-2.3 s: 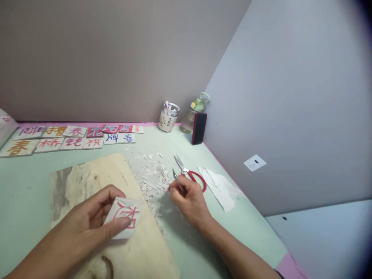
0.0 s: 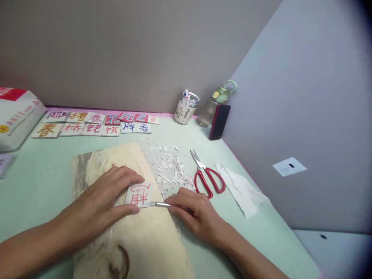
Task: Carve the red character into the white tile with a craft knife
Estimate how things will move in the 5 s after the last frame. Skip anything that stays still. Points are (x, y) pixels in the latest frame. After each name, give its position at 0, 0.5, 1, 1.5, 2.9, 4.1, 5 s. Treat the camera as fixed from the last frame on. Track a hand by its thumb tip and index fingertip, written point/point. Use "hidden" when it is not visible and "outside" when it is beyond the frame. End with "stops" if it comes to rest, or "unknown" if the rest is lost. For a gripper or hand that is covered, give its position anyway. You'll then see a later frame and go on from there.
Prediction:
left hand: (138, 202)/(143, 185) (138, 202)/(143, 185) (140, 202)/(144, 186) (139, 203)/(144, 185) (140, 202)/(144, 185) (138, 204)/(142, 182) (146, 203)/(138, 187)
right hand: (170, 207)/(161, 207) (172, 205)/(165, 207) (170, 206)/(163, 206) (171, 206)/(164, 206) (171, 205)/(165, 204) (174, 200)/(167, 203) (171, 203)/(165, 204)

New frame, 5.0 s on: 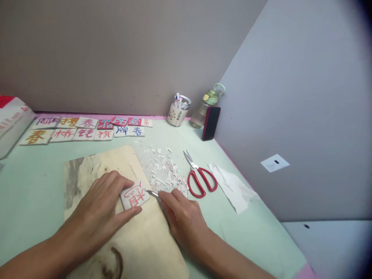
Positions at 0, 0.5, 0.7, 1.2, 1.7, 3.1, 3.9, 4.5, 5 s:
white tile with red character: (134, 196) (134, 196) (134, 197) (133, 198) (131, 203) (131, 202) (135, 202) stops
silver craft knife: (166, 201) (165, 200) (167, 200) (164, 203) (162, 207) (162, 208) (162, 211) stops
left hand: (140, 204)/(132, 190) (139, 203)/(130, 191) (137, 204)/(132, 189) (133, 207)/(135, 190) (133, 210)/(137, 190) (138, 205)/(139, 193) (142, 208)/(135, 194) stops
right hand: (164, 203)/(159, 205) (165, 201)/(158, 201) (165, 200)/(156, 198) (162, 208)/(151, 199) (160, 216)/(151, 204) (166, 213)/(151, 200) (162, 211)/(149, 196) (162, 209)/(150, 196) (165, 212)/(151, 198)

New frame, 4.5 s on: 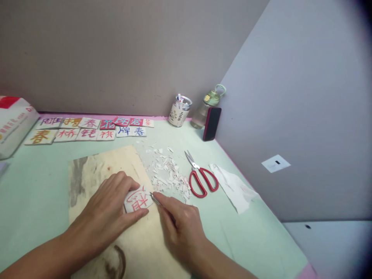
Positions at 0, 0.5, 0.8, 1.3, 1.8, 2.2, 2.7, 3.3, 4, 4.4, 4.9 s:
white tile with red character: (138, 201) (137, 201) (137, 202) (137, 201) (137, 201) (137, 205) (138, 208) (139, 214) (140, 207) stops
silver craft knife: (164, 211) (164, 211) (164, 211) (165, 209) (164, 208) (178, 192) (169, 201) (164, 202) (183, 193) (175, 203) (173, 204)
left hand: (142, 204)/(136, 193) (142, 206)/(136, 193) (142, 206)/(137, 194) (143, 206)/(137, 193) (143, 205)/(138, 193) (143, 209)/(138, 196) (142, 210)/(143, 196) (143, 213)/(149, 203) (144, 214)/(147, 194) stops
right hand: (164, 208)/(152, 195) (167, 211)/(154, 197) (166, 209)/(154, 196) (166, 207)/(153, 195) (167, 208)/(154, 195) (174, 197)/(162, 185) (153, 206)/(161, 205) (160, 208)/(167, 213) (180, 190)/(170, 187) (174, 203)/(162, 199) (172, 204)/(161, 199)

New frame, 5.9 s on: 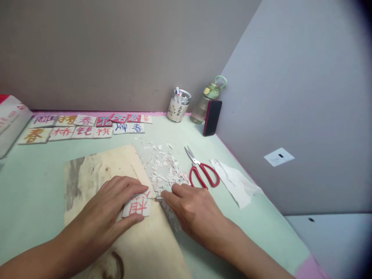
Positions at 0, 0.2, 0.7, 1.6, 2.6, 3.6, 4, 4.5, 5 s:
silver craft knife: (173, 200) (173, 200) (173, 202) (175, 200) (179, 195) (162, 244) (160, 244) (159, 247) (157, 250)
left hand: (141, 211)/(147, 192) (142, 211)/(147, 192) (141, 212)/(147, 191) (141, 211)/(143, 186) (128, 218)/(146, 189) (125, 218)/(146, 187) (124, 218)/(145, 188) (123, 215)/(145, 188) (124, 215)/(144, 189)
right hand: (176, 201)/(170, 207) (176, 201)/(171, 208) (170, 200)/(165, 202) (173, 204)/(160, 197) (181, 194)/(161, 196) (146, 232)/(140, 236) (146, 230)/(137, 234) (146, 229)/(137, 239) (146, 228)/(138, 242)

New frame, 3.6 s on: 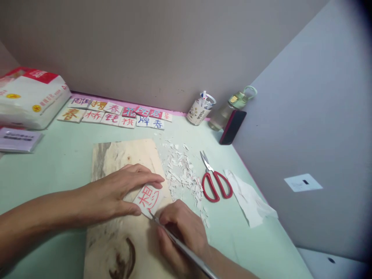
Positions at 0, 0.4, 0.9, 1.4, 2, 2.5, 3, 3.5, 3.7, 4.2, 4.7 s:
white tile with red character: (149, 199) (149, 199) (148, 200) (149, 199) (148, 200) (148, 199) (148, 199) (145, 202) (141, 207) (142, 209) (142, 211)
silver craft knife: (179, 244) (176, 243) (175, 246) (173, 248) (172, 250) (174, 251) (172, 251) (178, 250) (182, 248) (171, 250) (175, 243)
left hand: (140, 208)/(164, 183) (139, 208)/(163, 184) (138, 205)/(162, 184) (139, 205)/(161, 184) (140, 204)/(161, 185) (139, 202)/(161, 184) (138, 201)/(160, 183) (132, 212)/(161, 192) (122, 209)/(158, 196) (125, 210)/(154, 200) (126, 212)/(153, 201)
right hand: (163, 228)/(159, 230) (162, 225)/(155, 227) (162, 224)/(155, 232) (162, 224)/(156, 235) (164, 229)/(156, 243) (164, 231)/(158, 244) (163, 234)/(160, 252) (168, 230)/(164, 246) (168, 229)/(165, 239) (164, 237)/(159, 257) (168, 241)/(160, 246)

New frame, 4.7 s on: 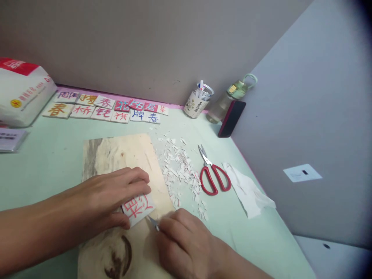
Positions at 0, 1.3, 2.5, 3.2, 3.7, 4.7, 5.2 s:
silver craft knife: (172, 239) (171, 238) (171, 237) (173, 248) (170, 249) (188, 214) (188, 219)
right hand: (164, 238)/(157, 242) (160, 237)/(159, 249) (161, 237)/(158, 249) (173, 222)/(168, 242) (167, 230)/(168, 253) (166, 219)/(168, 219) (167, 218)/(168, 224)

